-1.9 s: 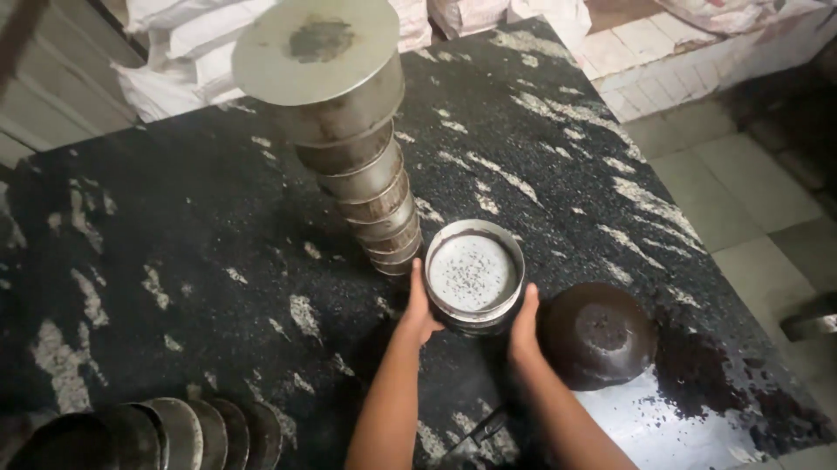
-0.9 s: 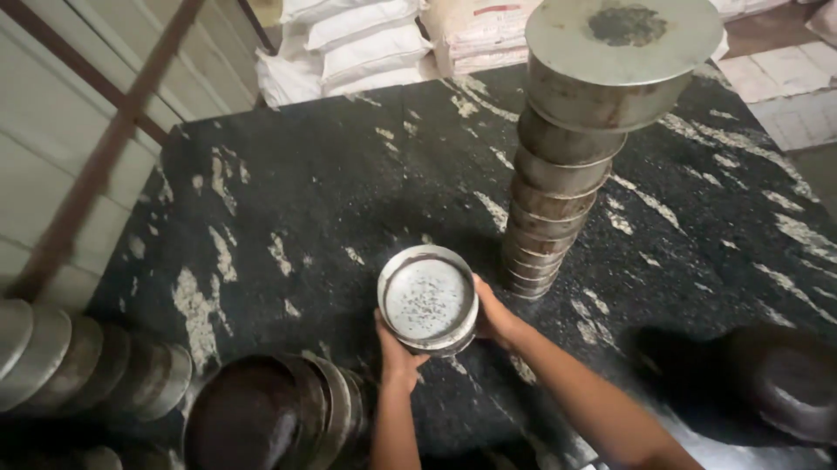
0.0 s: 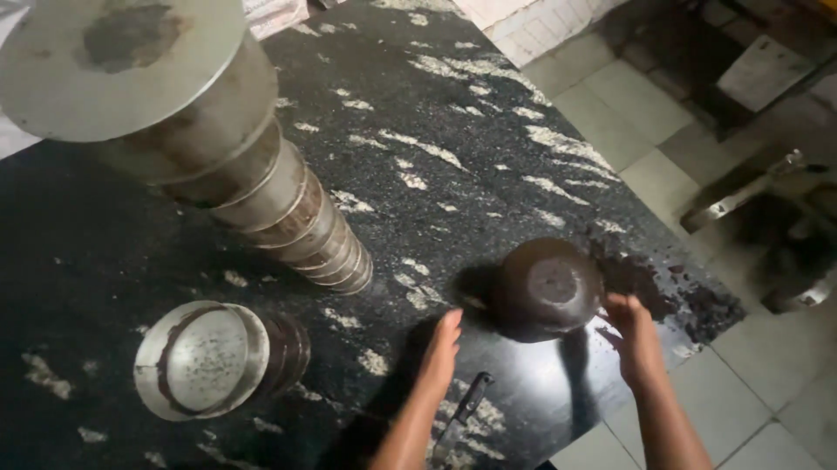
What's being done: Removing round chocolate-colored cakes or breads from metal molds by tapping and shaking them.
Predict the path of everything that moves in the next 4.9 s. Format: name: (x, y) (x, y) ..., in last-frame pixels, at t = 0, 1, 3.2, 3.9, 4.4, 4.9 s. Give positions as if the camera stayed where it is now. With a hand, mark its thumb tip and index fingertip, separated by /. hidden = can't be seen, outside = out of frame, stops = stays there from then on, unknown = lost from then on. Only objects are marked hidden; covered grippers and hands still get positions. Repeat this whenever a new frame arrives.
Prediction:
stack of chocolate cakes: (545, 289) (439, 238) (403, 300) stops
black-handled knife: (462, 411) hidden (495, 380) outside (383, 461) (398, 452)
dark metal cake tin: outside outside hidden (357, 439) (367, 431) outside
round chocolate cake: outside outside hidden (370, 436) hidden hidden
left hand: (446, 319)/(457, 313) (373, 268)/(394, 267) unknown
right hand: (634, 301)/(608, 299) (468, 204)/(442, 229) (497, 373)/(501, 364) (454, 447)/(445, 410) (417, 434)/(406, 408) (416, 435)/(413, 431)

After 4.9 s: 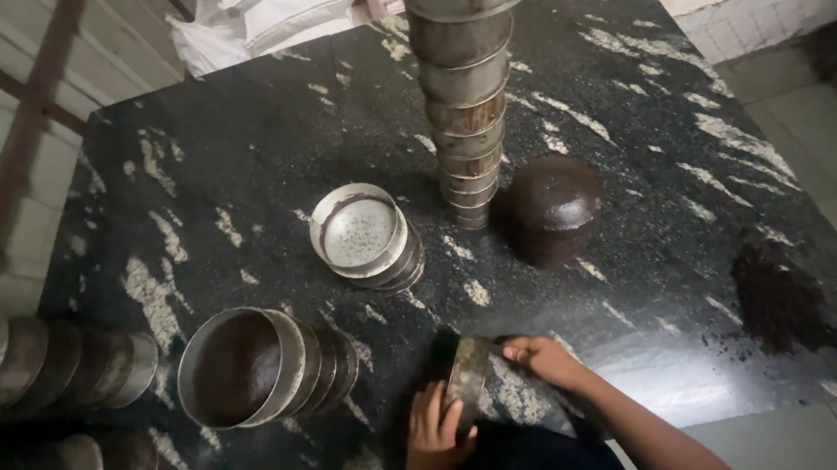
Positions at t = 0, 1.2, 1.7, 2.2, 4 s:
black-handled knife: (502, 345) (492, 333) (546, 349) (546, 349) (557, 351)
dark metal cake tin: (467, 379) (465, 372) (449, 393) (433, 396) (374, 427)
left hand: (476, 427)/(455, 400) (477, 402)/(441, 359) (459, 438)/(430, 391) (438, 447)/(412, 408) (195, 466)/(200, 452)
right hand: (507, 353)/(503, 353) (501, 341)/(502, 335) (486, 349)/(483, 336) (519, 335)/(452, 321) (552, 382)/(552, 356)

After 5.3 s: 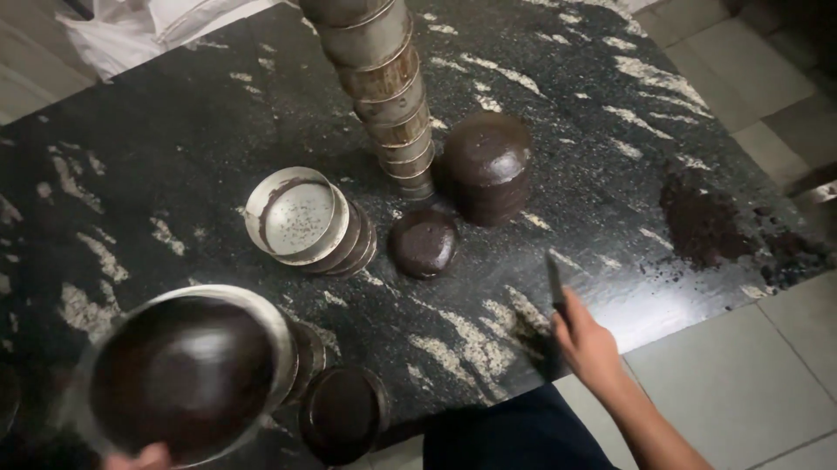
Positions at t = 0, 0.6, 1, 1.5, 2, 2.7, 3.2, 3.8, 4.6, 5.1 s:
black-handled knife: (557, 290) (501, 335) (457, 319) (451, 332) (444, 317) (444, 314) (449, 386) stops
shiny silver cake tin: hidden (419, 337) (425, 333) (423, 375) (430, 352) (430, 346) (431, 366) (435, 365) (324, 430) (326, 430)
round chocolate cake: hidden (433, 333) hidden hidden hidden hidden hidden hidden (469, 316) (418, 232)
right hand: (558, 316)/(567, 287) (511, 347)/(505, 319) (478, 333)/(469, 312) (462, 336)/(459, 335) (458, 319)/(456, 307) (459, 315)/(460, 303) (450, 322)/(444, 314) (488, 291)/(429, 313) (478, 281)/(443, 292) (393, 220)/(378, 199)

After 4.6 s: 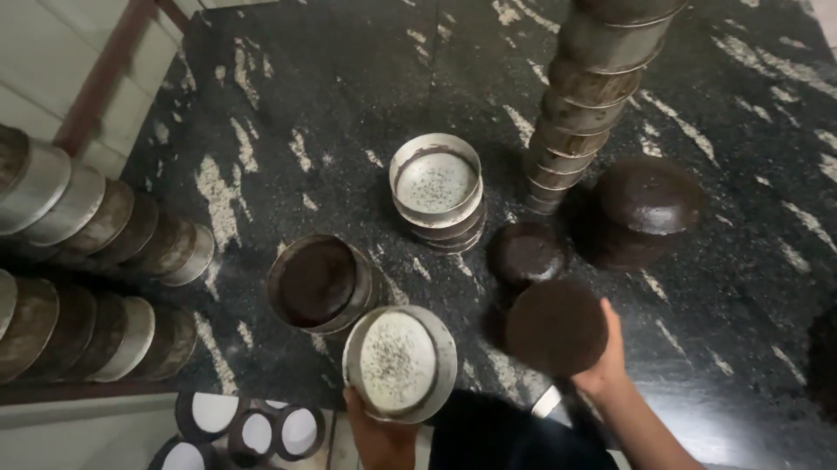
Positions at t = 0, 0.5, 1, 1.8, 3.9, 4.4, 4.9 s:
black-handled knife: (549, 398) (549, 398) (549, 398) (549, 398) (803, 336) (753, 375) (750, 344)
shiny silver cake tin: (399, 364) (390, 365) (406, 345) stops
round chocolate cake: (557, 328) (550, 228) (516, 251) (534, 237) stops
tarnished metal cake tin: (318, 283) (318, 283) (318, 283) (318, 283) hidden (622, 324) (641, 330)
round chocolate cake: (315, 281) (315, 281) (315, 281) (315, 281) hidden (636, 336) hidden
left hand: (401, 393)/(369, 362) (372, 436)/(348, 412) (347, 405)/(340, 401) (309, 348)/(306, 340) unknown
right hand: (601, 299)/(555, 295) (562, 205)/(542, 181) (505, 284)/(519, 223) (528, 296)/(536, 248) (724, 360)/(759, 340) (686, 385)/(692, 361) (684, 367)/(690, 345)

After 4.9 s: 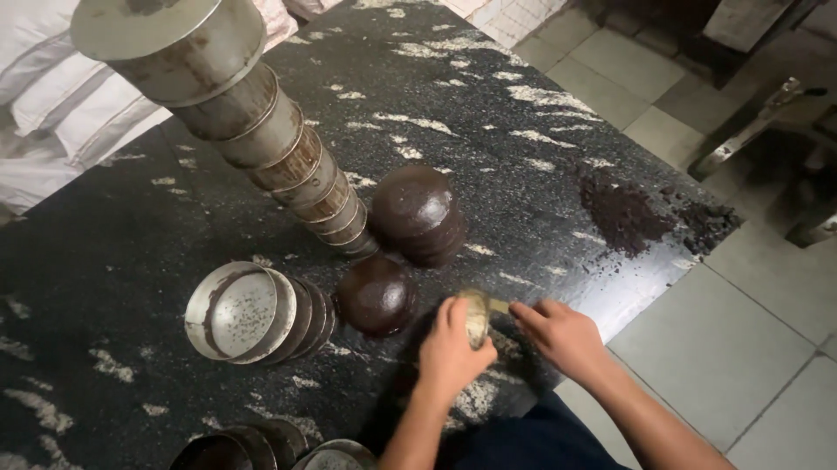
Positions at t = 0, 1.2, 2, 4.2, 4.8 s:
black-handled knife: (502, 307) (485, 330) (490, 322) (554, 278) (554, 278)
tarnished metal cake tin: (471, 324) (447, 363) (451, 342) (377, 431) outside
left hand: (486, 340)/(460, 296) (463, 394)/(427, 362) (475, 359)/(425, 321) outside outside
right hand: (521, 324)/(515, 303) (483, 335)/(481, 328) (489, 331)/(489, 320) unknown

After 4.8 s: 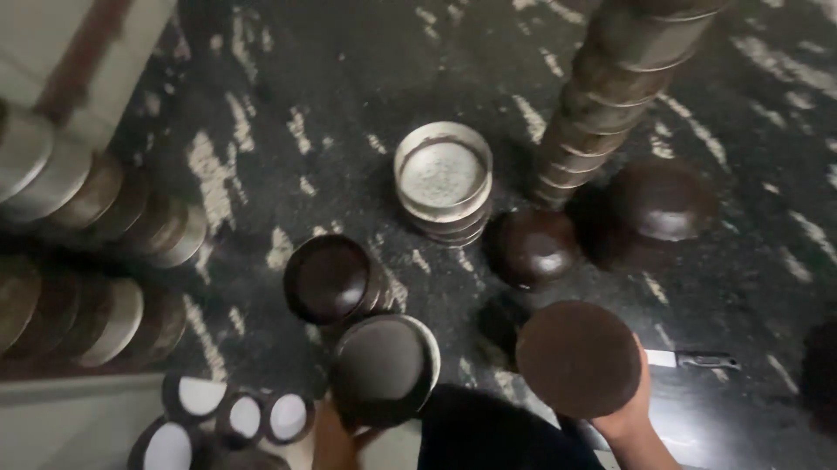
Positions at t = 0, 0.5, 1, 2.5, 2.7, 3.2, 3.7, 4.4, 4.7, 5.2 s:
black-handled knife: (680, 359) (680, 359) (680, 359) (680, 359) (680, 359) (667, 350) (570, 400) (585, 370) (755, 359) (680, 353)
round chocolate cake: (532, 247) (532, 247) (557, 231) (543, 234) stops
tarnished metal cake tin: (382, 371) (397, 351) stops
round chocolate cake: (578, 358) (682, 358) (650, 390) (484, 287) (466, 290) stops
metal tin with chocolate cake: (328, 279) (328, 279) (328, 279) (328, 279) (328, 279) (336, 267) (334, 263) (532, 288) (627, 320) (654, 314)
left hand: (338, 384)/(343, 370) (567, 288)/(543, 242) (578, 268)/(559, 212) (502, 321)/(459, 275) (516, 332)/(482, 287) (312, 295)/(315, 310) (301, 291)/(316, 309) (487, 280)/(464, 242) (624, 311)/(621, 271) (671, 319)/(669, 279)
right hand: (567, 398)/(606, 327) (648, 401)/(715, 349) (673, 393)/(706, 362) (555, 328)/(544, 317) (592, 330)/(587, 318) (685, 370)/(686, 343) (584, 419)/(576, 385) (605, 392)/(605, 367) (749, 389)/(772, 371) (708, 383)/(710, 353)

